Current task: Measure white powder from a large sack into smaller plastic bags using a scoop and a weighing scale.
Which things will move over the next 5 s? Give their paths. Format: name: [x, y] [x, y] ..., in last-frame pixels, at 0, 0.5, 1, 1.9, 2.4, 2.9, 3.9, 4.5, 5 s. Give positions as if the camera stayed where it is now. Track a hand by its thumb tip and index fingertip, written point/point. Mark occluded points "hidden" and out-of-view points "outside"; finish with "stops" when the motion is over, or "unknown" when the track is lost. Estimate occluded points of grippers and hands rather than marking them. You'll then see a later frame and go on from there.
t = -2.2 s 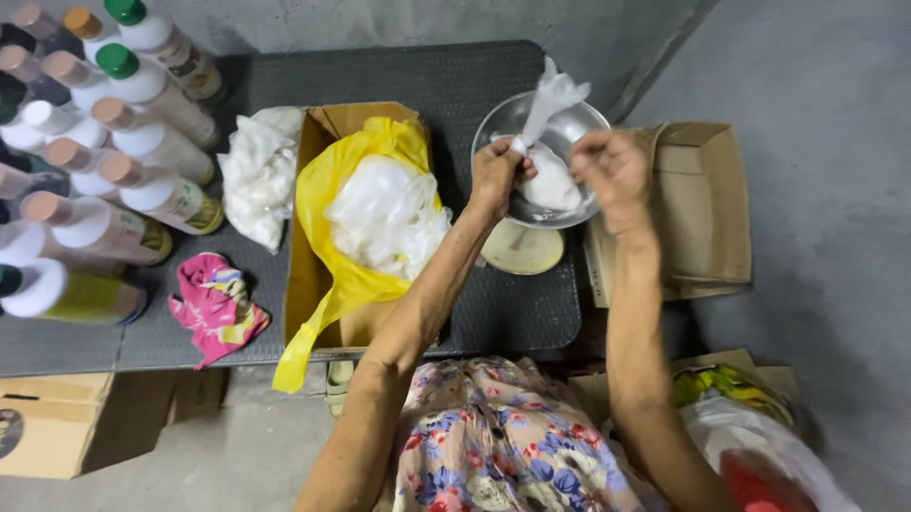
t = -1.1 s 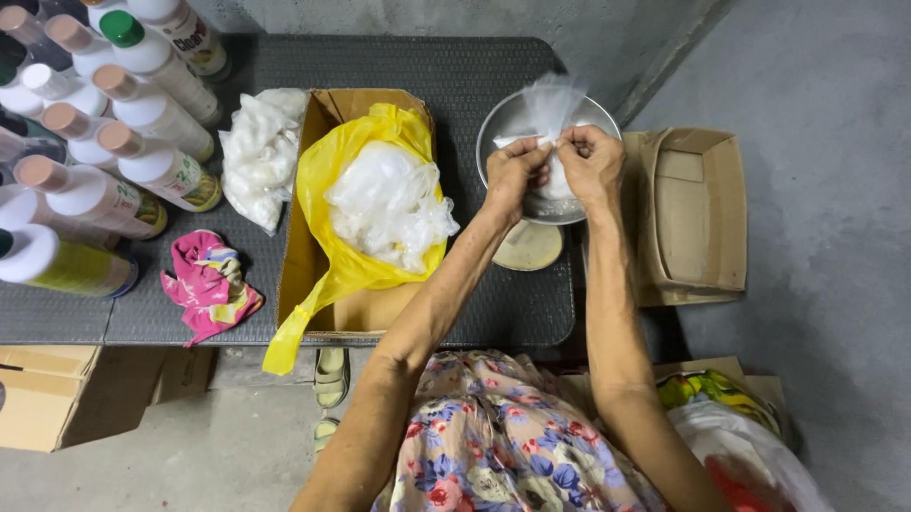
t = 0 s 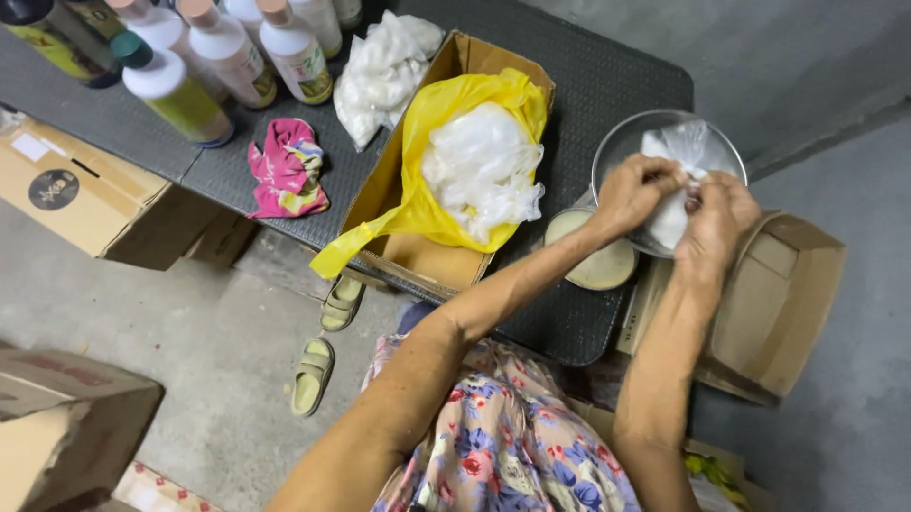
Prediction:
knotted clear bag of white powder: [670, 203] [613, 194] [394, 75] outside [389, 11] [388, 25] [413, 30] [443, 61] [443, 61]
clear plastic bag: hidden hidden hidden hidden hidden hidden hidden [563, 210] [586, 211]
left hand: [678, 179]/[677, 173] [597, 144]/[642, 157] [393, 75]/[403, 64] outside outside [429, 35]/[427, 1] [419, 77]/[433, 52] [522, 178]/[534, 167] [541, 213]/[539, 208]
right hand: [703, 180]/[703, 174] [689, 150]/[682, 126] [439, 65]/[439, 56] [378, 49]/[386, 1] [395, 55]/[413, 18] [404, 93]/[402, 68] [396, 121]/[404, 95] [558, 247]/[567, 244] [588, 237]/[609, 233]

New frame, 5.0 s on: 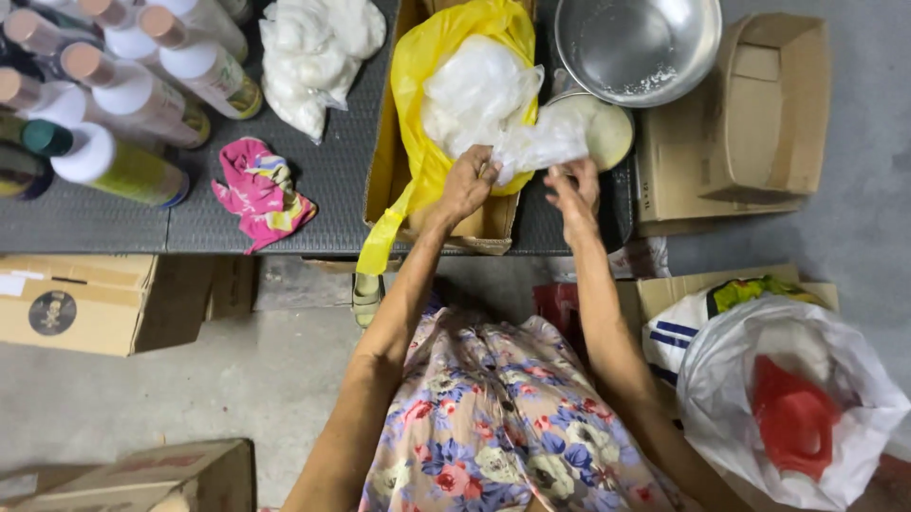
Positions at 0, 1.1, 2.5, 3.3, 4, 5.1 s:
clear plastic bag: [541, 142] [510, 159] [502, 184] [522, 193] [582, 212] [749, 292]
red plastic scoop: [793, 415] [793, 415] [793, 415] [793, 415] [793, 415] [812, 456]
left hand: [495, 164]/[491, 158] [511, 159]/[511, 158] [473, 143]/[486, 152] [486, 151]/[501, 149] [552, 154]/[560, 160] [758, 321]/[745, 261]
right hand: [554, 170]/[574, 155] [526, 178]/[540, 172] [520, 202]/[520, 199] [544, 210]/[544, 207] [626, 251]/[638, 228] [809, 472]/[846, 466]

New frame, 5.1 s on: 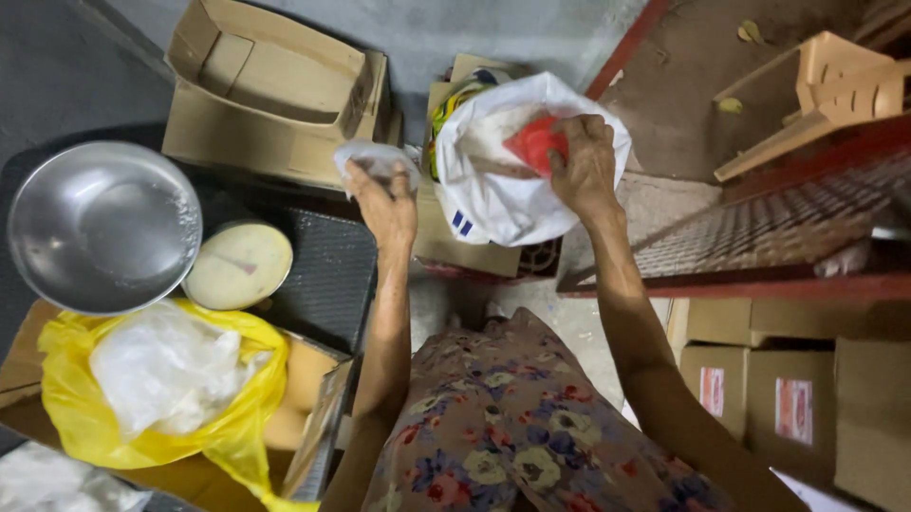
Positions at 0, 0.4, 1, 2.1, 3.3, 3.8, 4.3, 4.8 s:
clear plastic bag: [376, 164] [396, 128] [396, 114] [409, 117] [419, 95] [374, 135] [317, 172] [124, 216]
red plastic scoop: [541, 145] [528, 139] [510, 143] [490, 137] [532, 171] [517, 189] [374, 238] [172, 253]
large white sack of powder: [524, 159] [513, 149] [507, 148] [515, 143] [495, 159] stops
left hand: [402, 166]/[348, 158] [450, 135]/[407, 119] [456, 102]/[444, 91] [470, 102]/[461, 92] [442, 110]/[430, 95] [364, 140]/[348, 113] [296, 197]/[286, 176] [77, 277]/[46, 251]
right hand: [549, 157]/[545, 129] [531, 148]/[555, 111] [512, 153]/[528, 139] [490, 112]/[500, 101] [543, 188]/[553, 182] [539, 205]/[549, 200] [397, 247]/[401, 239] [212, 260]/[217, 250]

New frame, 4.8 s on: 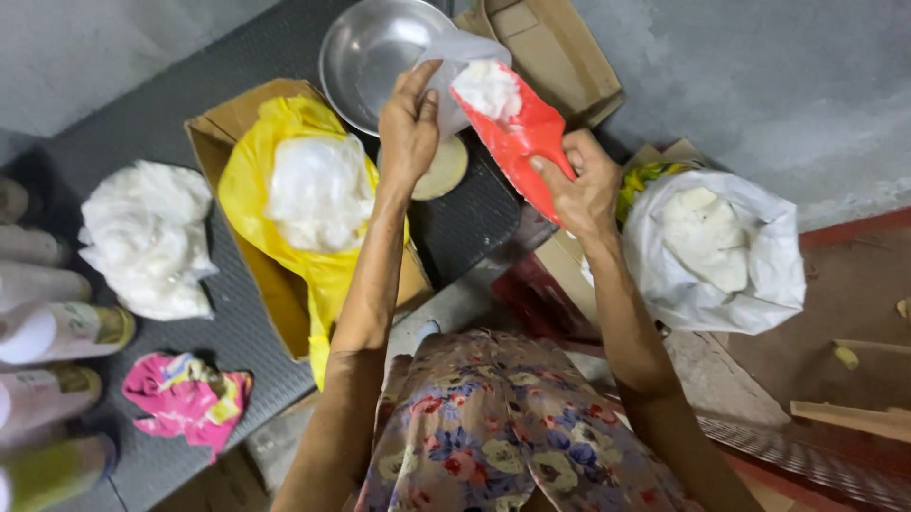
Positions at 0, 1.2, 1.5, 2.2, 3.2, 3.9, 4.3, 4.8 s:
clear plastic bag: [455, 78] [417, 68] [418, 66] [416, 64] [441, 94] stops
red plastic scoop: [518, 131] [440, 54] [452, 58] [464, 47] [817, 310] [751, 281] [778, 266] [778, 266]
left hand: [434, 95]/[438, 62] [393, 66]/[390, 36] [394, 62]/[392, 34] [396, 69]/[386, 30] [641, 287]/[627, 288] [717, 312]/[718, 333] [704, 298]/[715, 278] [684, 239]/[665, 213]
right hand: [537, 158]/[549, 154] [453, 63]/[444, 27] [461, 60]/[460, 33] [481, 60]/[489, 23] [825, 321]/[856, 310] [767, 286]/[775, 276] [803, 320]/[807, 319] [787, 306]/[782, 306]

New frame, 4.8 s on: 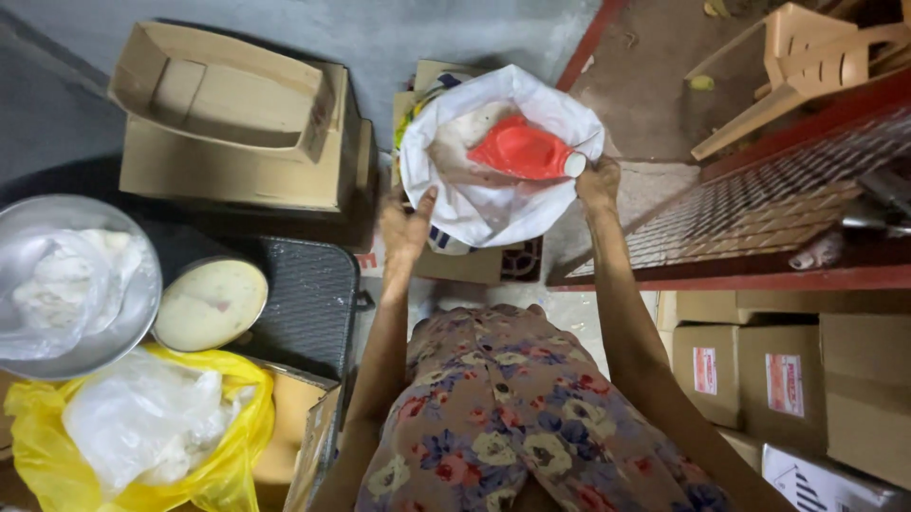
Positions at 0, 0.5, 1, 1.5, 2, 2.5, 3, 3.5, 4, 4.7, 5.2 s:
red plastic scoop: [522, 149] [522, 149] [522, 149] [468, 143] [545, 150] [539, 153] [494, 149] [489, 150] [527, 165] [552, 197] [547, 208]
large white sack of powder: [498, 156] [496, 133] [519, 140] [518, 146] [503, 144] [518, 153] [519, 166] [533, 172] [530, 164] [523, 177] [509, 185]
left hand: [433, 192]/[406, 178] [421, 176]/[419, 170] [456, 170]/[454, 158] [451, 184]/[444, 174] [444, 180]/[440, 165] [407, 158]/[414, 161] [413, 135]/[420, 140] [431, 146]/[433, 142] [410, 141]/[416, 140] [475, 221]/[441, 200] [467, 233]/[434, 218]
right hand: [574, 158]/[573, 160] [581, 132]/[580, 142] [609, 147]/[624, 135] [482, 146]/[484, 116] [567, 132]/[587, 138] [558, 169]/[558, 145] [510, 155]/[508, 137] [501, 153]/[504, 138] [548, 177]/[550, 163] [575, 210]/[580, 212] [571, 215]/[578, 214]

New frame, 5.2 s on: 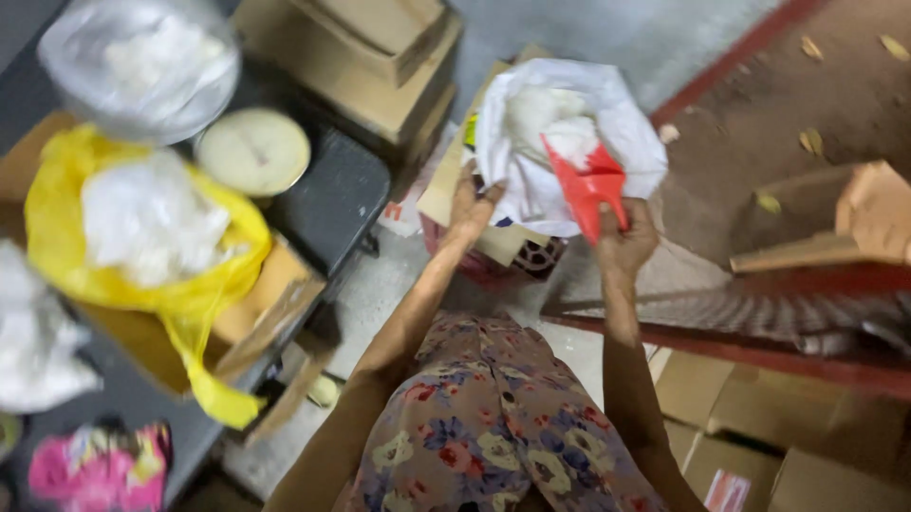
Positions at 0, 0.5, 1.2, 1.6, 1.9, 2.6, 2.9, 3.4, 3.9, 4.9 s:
clear plastic bag: [145, 60] [145, 60] [145, 60] [176, 56] [199, 61] [173, 69] [177, 70] [168, 68] [166, 61] [95, 43]
red plastic scoop: [589, 185] [576, 170] [421, 116] [275, 77] [222, 78] [126, 40] [105, 29] [114, 39] [99, 22] [535, 129]
large white sack of powder: [567, 145] [514, 167] stops
left hand: [503, 182]/[478, 158] [469, 208]/[452, 184] [225, 150]/[203, 121] [72, 64]/[29, 42] [97, 42]/[66, 31] [73, 37]/[81, 30] [69, 33]/[78, 26] [65, 26]/[74, 13] [75, 35]/[79, 18] [421, 92]/[422, 86]
right hand: [607, 202]/[613, 204] [594, 183]/[604, 184] [453, 134]/[460, 134] [307, 81]/[313, 75] [253, 78]/[254, 67] [154, 11]/outside [127, 8]/outside [140, 14]/outside [133, 16]/outside [571, 141]/[583, 124]

